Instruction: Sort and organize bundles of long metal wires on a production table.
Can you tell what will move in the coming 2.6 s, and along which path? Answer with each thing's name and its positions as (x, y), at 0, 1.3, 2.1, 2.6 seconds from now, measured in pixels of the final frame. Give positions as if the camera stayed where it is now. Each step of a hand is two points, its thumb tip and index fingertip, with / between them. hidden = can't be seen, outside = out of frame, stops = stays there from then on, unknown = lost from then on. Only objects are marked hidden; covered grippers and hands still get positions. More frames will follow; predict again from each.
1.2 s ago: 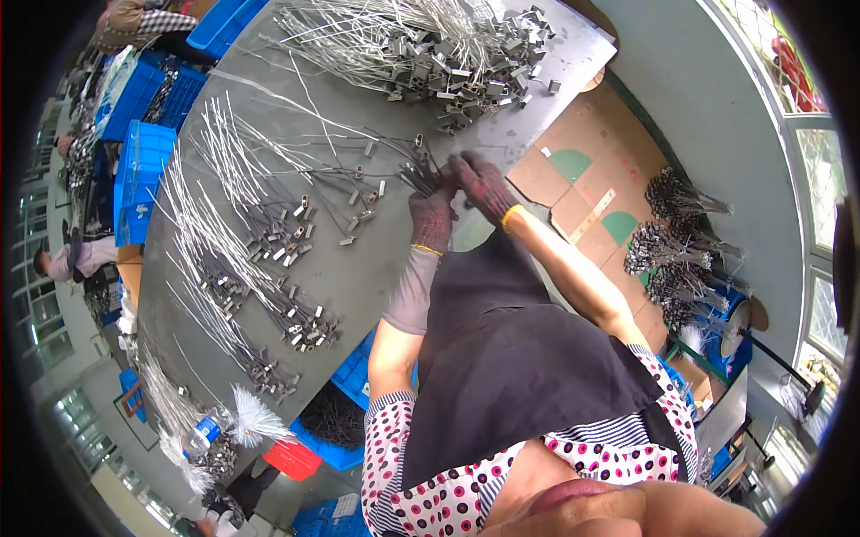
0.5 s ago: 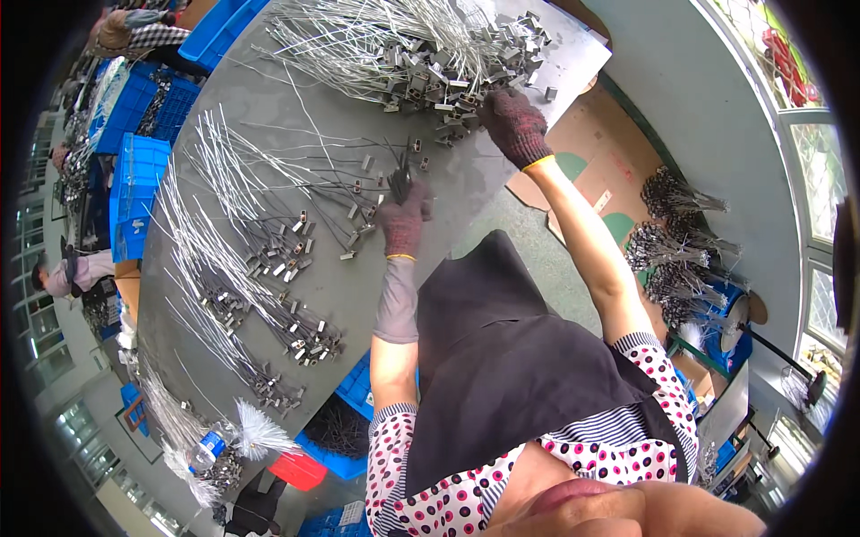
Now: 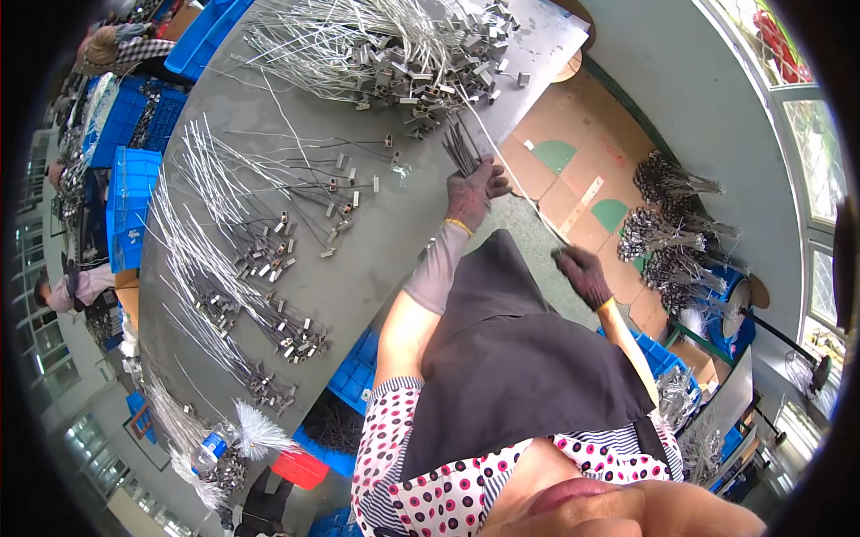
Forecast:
bundle of short black sleeves: (462, 152) (427, 169) (420, 171) (463, 155)
long white wire with metal clip: (511, 177) (354, 117) (333, 107) (333, 107)
long white wire with metal clip: hidden hidden (491, 112) (514, 212)
left hand: (486, 159)/(493, 164) (453, 174)/(457, 170) (448, 170)/(454, 177) (498, 158)/(501, 157)
right hand: (560, 256)/(557, 255) (451, 139)/(452, 145) (506, 142)/(506, 140) (574, 310)/(568, 312)

